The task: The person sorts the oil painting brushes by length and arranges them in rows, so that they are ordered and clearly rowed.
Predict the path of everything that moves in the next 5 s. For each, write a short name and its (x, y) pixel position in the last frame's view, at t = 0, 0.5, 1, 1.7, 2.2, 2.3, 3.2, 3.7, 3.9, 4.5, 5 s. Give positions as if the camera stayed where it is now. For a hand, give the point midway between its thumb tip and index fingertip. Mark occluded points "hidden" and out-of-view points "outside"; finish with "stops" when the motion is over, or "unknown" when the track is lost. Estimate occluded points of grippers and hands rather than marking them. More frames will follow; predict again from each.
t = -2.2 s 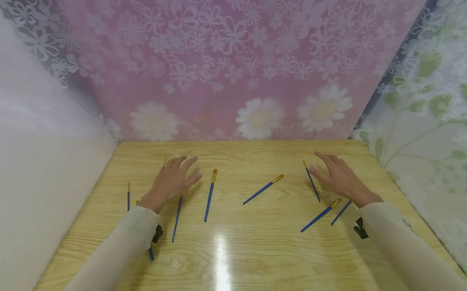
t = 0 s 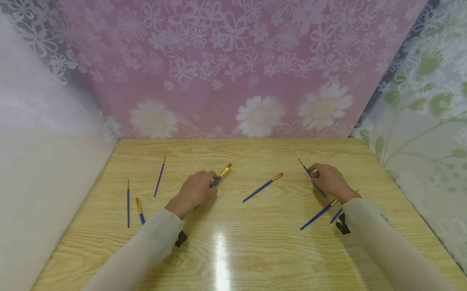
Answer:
blue wide flat paintbrush: (214, 184) (218, 175) (219, 166) stops
left hand: (221, 184) (226, 169) (227, 161) (227, 161) (207, 160) (200, 159) (167, 172) (169, 173) (168, 173) (169, 175) (171, 176)

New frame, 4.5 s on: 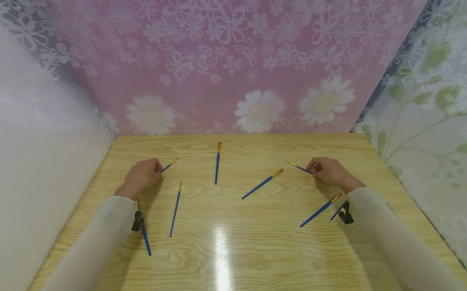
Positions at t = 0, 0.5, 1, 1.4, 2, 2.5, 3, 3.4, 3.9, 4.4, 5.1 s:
blue thin paintbrush: (161, 171) (161, 172) (166, 174) (179, 182) (200, 203) (215, 214) stops
left hand: (166, 172) (168, 174) (176, 173) (188, 179) (210, 199) (226, 212) (227, 214) (226, 215) (226, 215) (236, 198) (259, 186)

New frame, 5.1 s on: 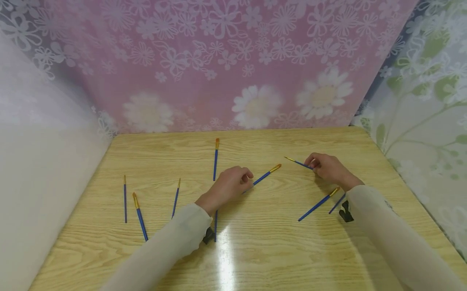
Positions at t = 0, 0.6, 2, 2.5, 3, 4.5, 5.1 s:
blue wide flat paintbrush: (260, 179) (260, 179) (235, 160) (227, 159) stops
left hand: (257, 182) (264, 180) (242, 160) (235, 158) (234, 159) (208, 183) (186, 196)

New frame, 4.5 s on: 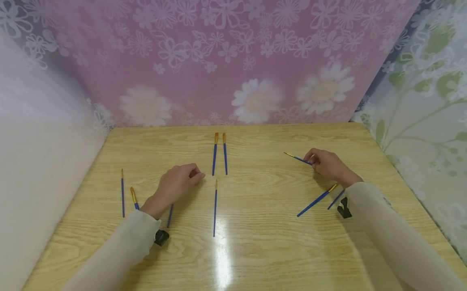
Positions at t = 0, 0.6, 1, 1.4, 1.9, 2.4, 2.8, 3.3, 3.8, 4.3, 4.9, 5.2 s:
blue thin paintbrush: (171, 214) (173, 201) (173, 199) (173, 198) (177, 195) (177, 193) (186, 191) (208, 203) (225, 207) stops
left hand: (207, 178) (185, 192) (182, 193) (184, 192) (185, 192) (186, 190) (194, 188) (218, 196) (233, 202) (233, 202) (225, 198) (203, 194)

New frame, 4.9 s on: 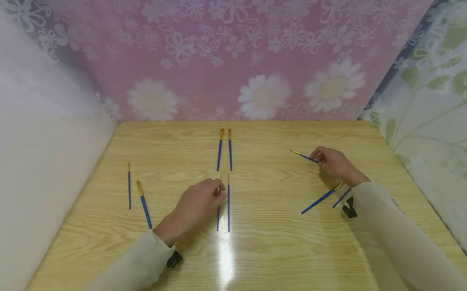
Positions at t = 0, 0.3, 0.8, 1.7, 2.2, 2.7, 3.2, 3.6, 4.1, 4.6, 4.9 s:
blue wide flat paintbrush: (145, 208) (145, 208) (145, 208) (146, 209) (149, 206) (155, 204) (159, 199) (174, 189) (199, 176) (226, 160) (236, 153)
left hand: (229, 194) (208, 189) (174, 192) (157, 202) (158, 202) (166, 197) (167, 197) (183, 185) (209, 172) (236, 158) (244, 152)

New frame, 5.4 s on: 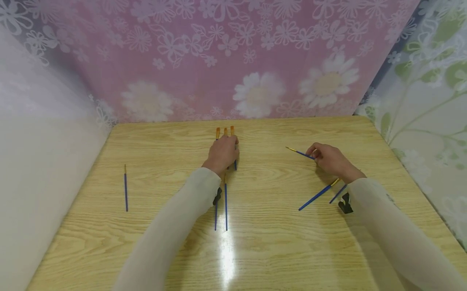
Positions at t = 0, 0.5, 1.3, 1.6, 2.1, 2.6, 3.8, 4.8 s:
blue thin paintbrush: (126, 188) (126, 188) (126, 188) (126, 188) (126, 188) (126, 188) (131, 185) (156, 183)
left hand: (242, 147) (243, 148) (237, 149) (224, 155) (189, 163) (153, 172) (138, 183) (164, 180)

